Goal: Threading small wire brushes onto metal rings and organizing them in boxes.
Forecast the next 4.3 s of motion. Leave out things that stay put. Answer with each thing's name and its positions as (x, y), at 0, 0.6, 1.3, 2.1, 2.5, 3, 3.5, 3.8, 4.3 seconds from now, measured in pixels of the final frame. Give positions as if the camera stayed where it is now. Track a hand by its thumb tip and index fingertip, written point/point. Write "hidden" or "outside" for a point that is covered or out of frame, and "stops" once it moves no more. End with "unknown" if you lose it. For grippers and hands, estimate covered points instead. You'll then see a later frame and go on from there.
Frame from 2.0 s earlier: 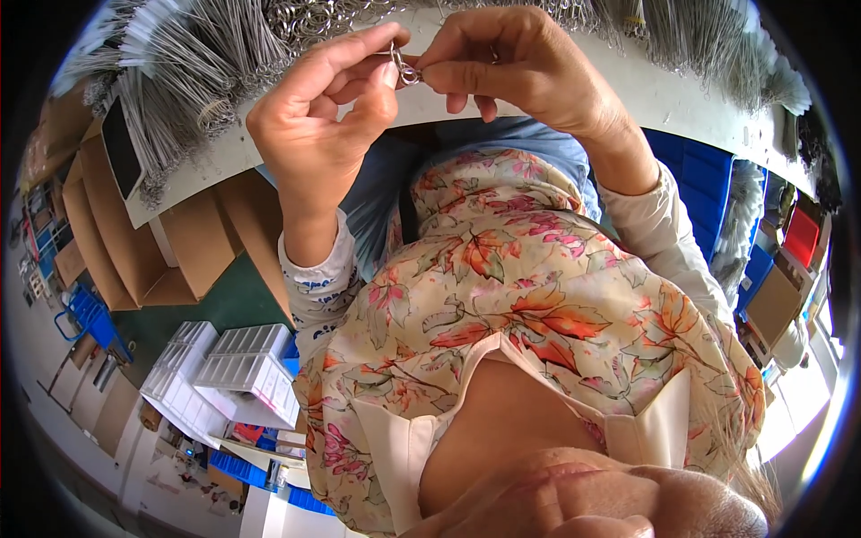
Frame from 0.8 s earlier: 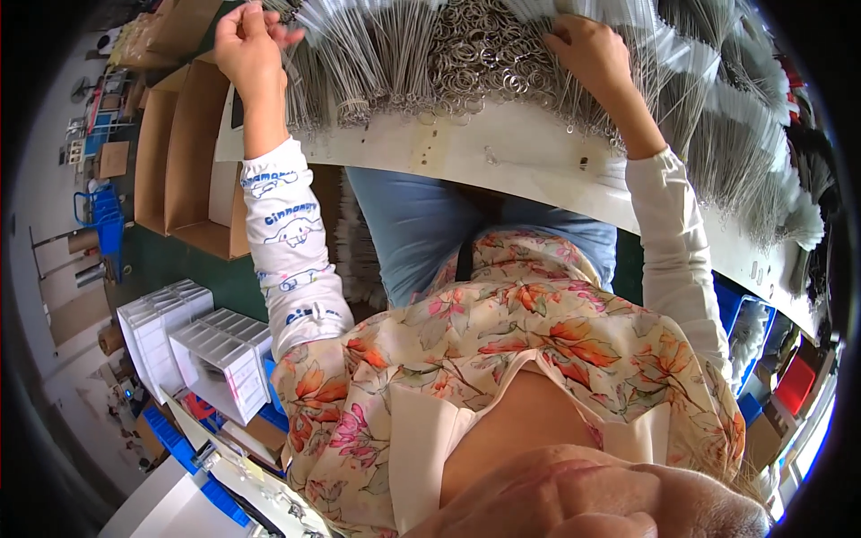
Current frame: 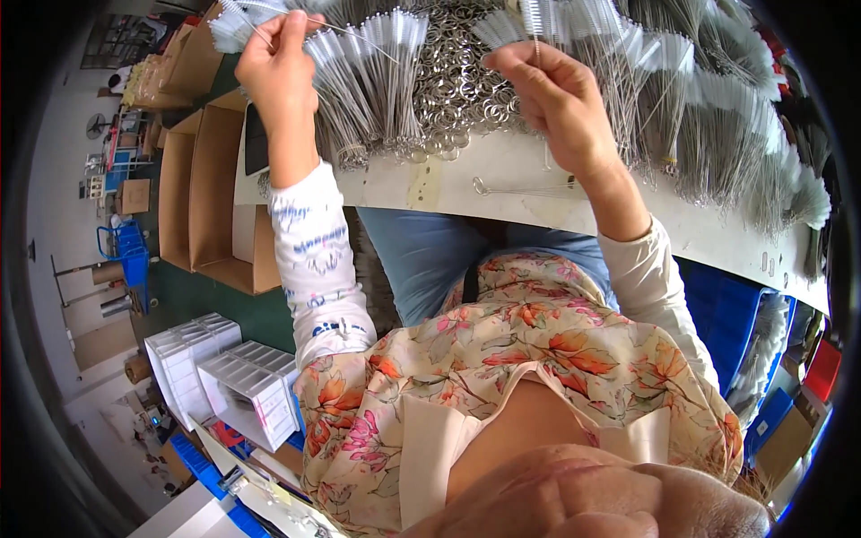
medium white wire brush: (272, 13) (334, 77) (415, 146) (423, 159) (430, 173) (405, 183) (394, 159) (381, 172) (387, 187)
thin wire brush: (352, 35) (406, 88) (482, 121) (502, 146) (505, 142) (496, 150) (468, 165) (466, 166) (464, 176)
large white wire brush: (535, 43) (492, 105) (542, 88) (581, 118) (604, 136) (637, 118) (537, 110) (542, 113) (526, 118)
left hand: (290, 23)/(292, 25) (390, 69)/(402, 69) (463, 169)/(479, 162) (468, 189)/(494, 187) (478, 185)/(489, 182) (452, 191)/(478, 191) (464, 178)/(475, 171) (462, 186)/(470, 179) (458, 201)/(464, 191)
right hand: (503, 59)/(487, 62) (456, 145)/(444, 152) (493, 67)/(483, 99) (537, 58)/(520, 93) (517, 100)/(528, 130) (544, 50)/(524, 84) (486, 86)/(473, 120) (489, 96)/(479, 136) (484, 109)/(463, 138)

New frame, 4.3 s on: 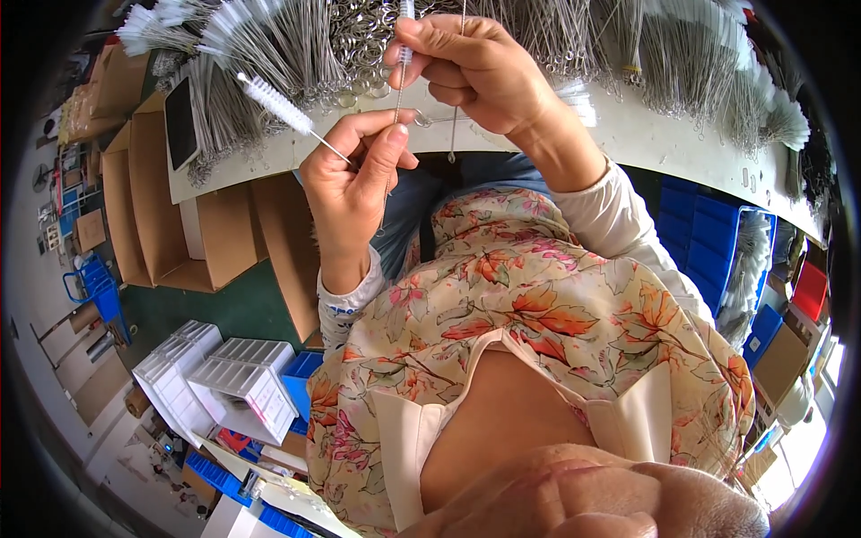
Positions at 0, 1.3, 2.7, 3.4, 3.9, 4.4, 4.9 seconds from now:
medium white wire brush: (312, 132) hidden hidden outside hidden hidden hidden
large white wire brush: (463, 24) (655, 1) hidden hidden hidden hidden hidden
bunch of white-bristled brushes: hidden hidden hidden hidden (514, 150) (698, 155) hidden
left hand: (396, 131)/(402, 120) (218, 90)/(211, 93) (262, 42)/(287, 36) (450, 40)/(465, 27) (539, 96)/(541, 81) (547, 154)/(549, 128) (539, 187)/(549, 164)
right hand: (410, 21)/(391, 58) (648, 16)/(622, 4) unknown

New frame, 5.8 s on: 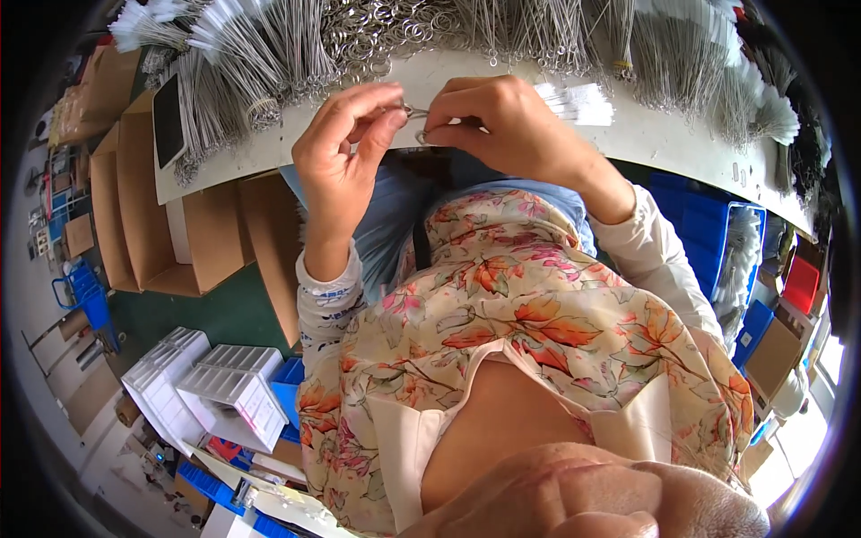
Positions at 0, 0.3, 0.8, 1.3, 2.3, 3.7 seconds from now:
small set of white wire brushes: (518, 114) (498, 130) (429, 159) (411, 157) (300, 224) (254, 228)
metal split ring: (405, 110) (407, 131) (381, 125) (371, 118) (242, 234) (241, 247)
left hand: (398, 111)/(396, 90) (394, 131)/(406, 106) (377, 140)/(363, 94) (337, 128)/(341, 77) (210, 253)/(230, 232) (244, 256)/(246, 243)
right hand: (442, 135)/(436, 129) (448, 161)/(448, 152) (425, 156)/(414, 157) (391, 116)/(380, 116) (264, 227)/(266, 227) (234, 235)/(242, 239)

